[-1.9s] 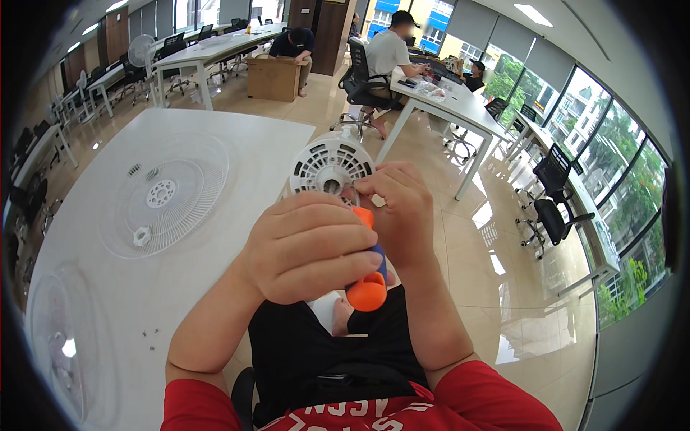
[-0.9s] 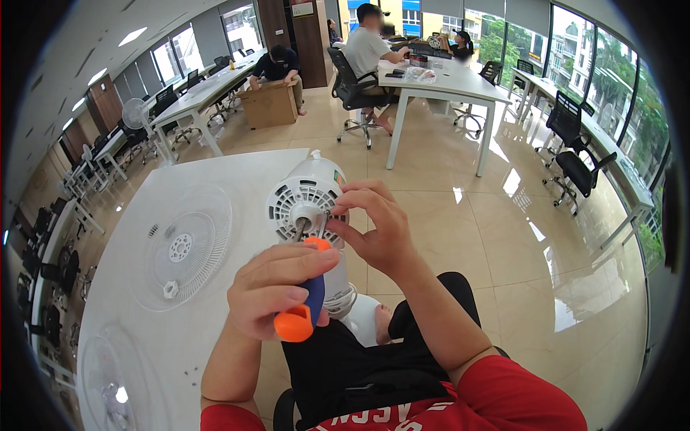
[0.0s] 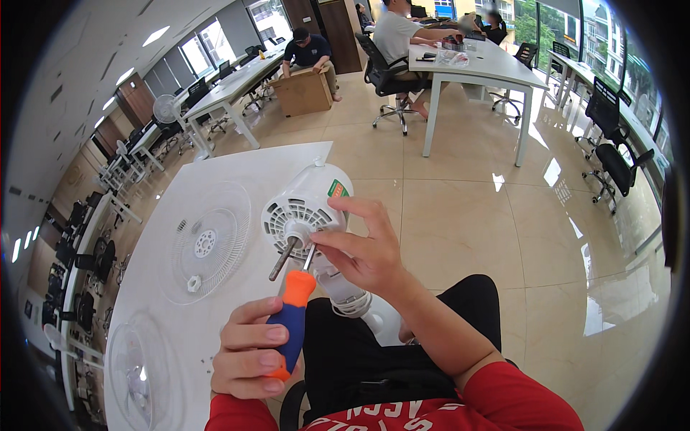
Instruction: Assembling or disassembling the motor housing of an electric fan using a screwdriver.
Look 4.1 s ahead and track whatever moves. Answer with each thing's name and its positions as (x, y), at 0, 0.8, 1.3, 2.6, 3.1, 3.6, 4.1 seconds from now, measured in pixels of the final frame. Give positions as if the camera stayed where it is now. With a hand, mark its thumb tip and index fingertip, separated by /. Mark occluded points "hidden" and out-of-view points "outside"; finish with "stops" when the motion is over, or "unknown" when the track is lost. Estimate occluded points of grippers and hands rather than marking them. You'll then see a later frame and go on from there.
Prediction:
orange and blue screwdriver: (291, 307) (267, 295) (266, 297) (264, 297) stops
left hand: (305, 370)/(277, 388) (251, 364)/(242, 354) (273, 346)/(235, 344) (269, 361)/(236, 347) (273, 352)/(198, 328) (277, 353)/(220, 341) (256, 359)/(234, 354)

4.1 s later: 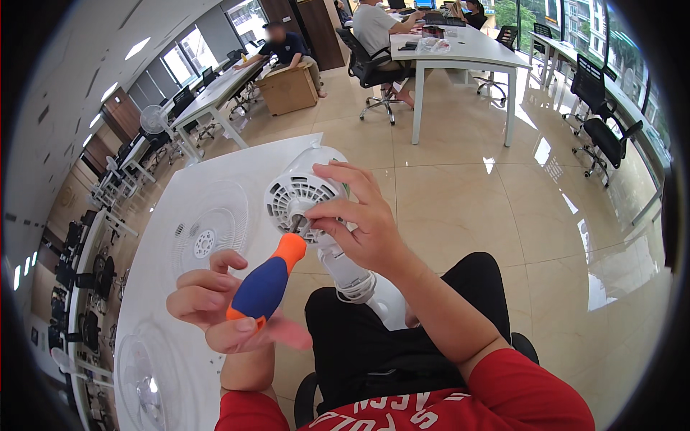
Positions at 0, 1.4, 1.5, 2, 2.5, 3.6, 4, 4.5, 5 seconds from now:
orange and blue screwdriver: (271, 276) (281, 276) (277, 280) (290, 287) (271, 276) (282, 271) (283, 263) (274, 270) (277, 276)
left hand: (271, 333)/(249, 327) (284, 326)/(245, 319) (296, 330)/(247, 320) (298, 322)/(256, 301) (298, 334)/(239, 311) (288, 331)/(260, 314) (286, 325)/(271, 305) (267, 328)/(255, 313) (264, 337)/(250, 308)
right hand: (318, 227)/(311, 212) (318, 227)/(319, 216) (317, 228)/(316, 216) (315, 228)/(316, 218) (316, 231)/(311, 217) (317, 227)/(312, 216) (318, 227)/(315, 215) (320, 225)/(320, 215) (320, 244)/(328, 159)

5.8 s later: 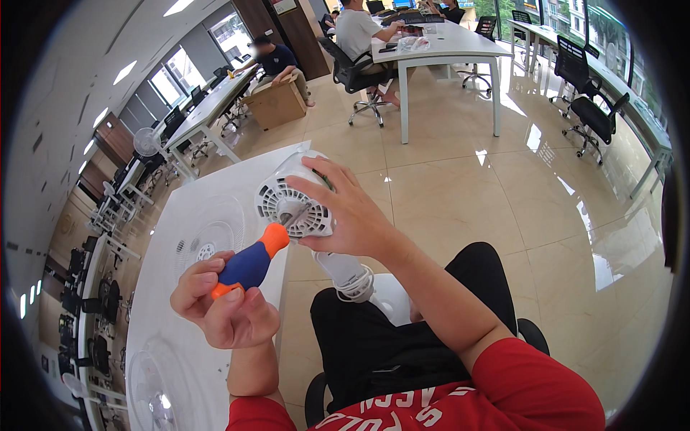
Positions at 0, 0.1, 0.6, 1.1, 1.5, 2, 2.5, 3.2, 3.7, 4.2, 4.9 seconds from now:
orange and blue screwdriver: (256, 256) (258, 259) (266, 262) (268, 260) (274, 267) (272, 268) (264, 252) (269, 274) (287, 286) (307, 293) (338, 319)
left hand: (248, 293)/(240, 285) (252, 295)/(244, 286) (257, 295)/(233, 291) (255, 305)/(229, 295) (282, 308)/(250, 315) (280, 294)/(250, 305) (271, 289)/(241, 273) (270, 293)/(241, 269) (299, 319)/(273, 303) (341, 340)/(319, 336) (369, 378)/(356, 377)
right hand: (309, 239)/(293, 181) (308, 238)/(290, 185) (304, 236)/(292, 184) (304, 236)/(292, 184) (304, 238)/(293, 184) (303, 235)/(292, 182) (302, 236)/(291, 184) (304, 235)/(296, 191) (314, 222)/(313, 210) (321, 218)/(321, 206) (335, 249)/(331, 242)

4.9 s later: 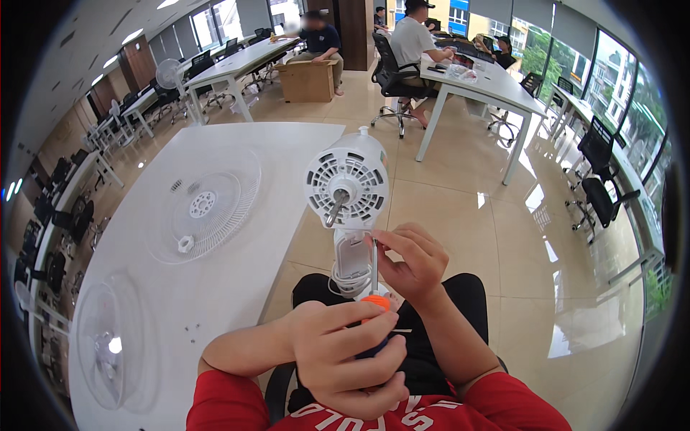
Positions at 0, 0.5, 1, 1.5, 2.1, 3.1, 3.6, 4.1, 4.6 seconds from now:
orange and blue screwdriver: (375, 310) (393, 318) (426, 315) (424, 305) (436, 278) (450, 250) (448, 247) (437, 242) (411, 245)
left hand: (401, 374)/(398, 371) (418, 377)/(415, 361) (354, 232)/(344, 153) (353, 223)/(342, 140) (349, 216)/(339, 139) (350, 212)/(337, 137) stops
right hand: (373, 240)/(379, 233) (371, 251)/(374, 245) (377, 243)/(378, 235) (372, 234)/(373, 223) (373, 206)/(373, 197) (377, 195)/(378, 189) (380, 194)/(381, 185) (372, 189)/(376, 180) (363, 188)/(371, 181)

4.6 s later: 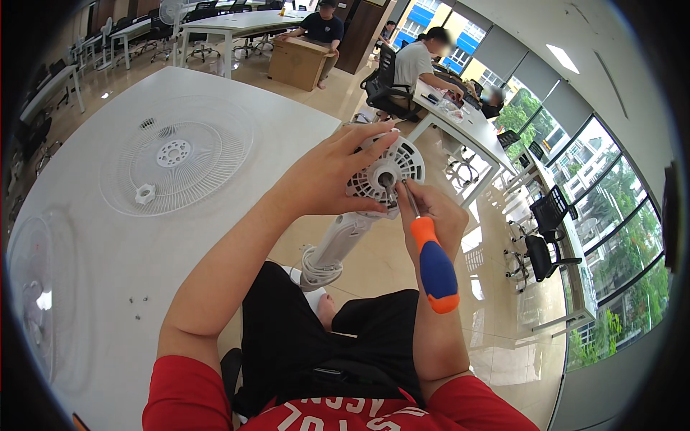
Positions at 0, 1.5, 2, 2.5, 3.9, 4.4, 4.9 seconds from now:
orange and blue screwdriver: (430, 252) (424, 249) (418, 241) (400, 253) (400, 244) (386, 255) (395, 248)
left hand: (376, 207)/(400, 135) (409, 242)/(416, 228) (406, 249)/(418, 230) (397, 257)/(417, 245) (413, 292)/(434, 263) (395, 295)/(431, 299) (416, 300)/(425, 272)
right hand: (398, 188)/(407, 183) (409, 304)/(440, 287) (422, 307)/(434, 291) (417, 251)/(439, 213) (392, 225)/(413, 193) (382, 227)/(394, 203) (387, 215)/(402, 199)

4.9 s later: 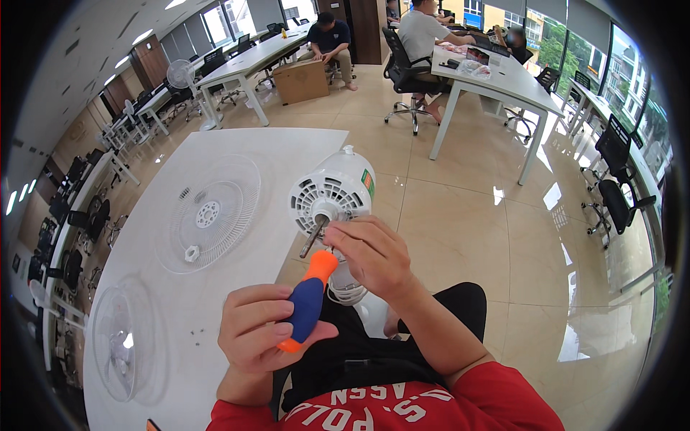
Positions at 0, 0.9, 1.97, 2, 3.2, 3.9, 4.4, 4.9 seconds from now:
orange and blue screwdriver: (310, 289) (316, 302) (323, 321) (324, 323) (310, 297) (303, 288) (305, 291) (294, 280)
left hand: (340, 335)/(289, 322) (341, 346)/(336, 357) (330, 310)/(307, 317) (334, 320)/(313, 325) (334, 336)/(305, 330) (322, 344)/(261, 316) (334, 352)/(269, 324) (311, 361)/(253, 332)
right hand: (335, 247)/(332, 233) (323, 295)/(303, 272) (321, 273)/(322, 253) (319, 278)/(316, 259) (337, 235)/(320, 246) (344, 231)/(319, 231) (344, 225)/(321, 223) (345, 224)/(321, 216)

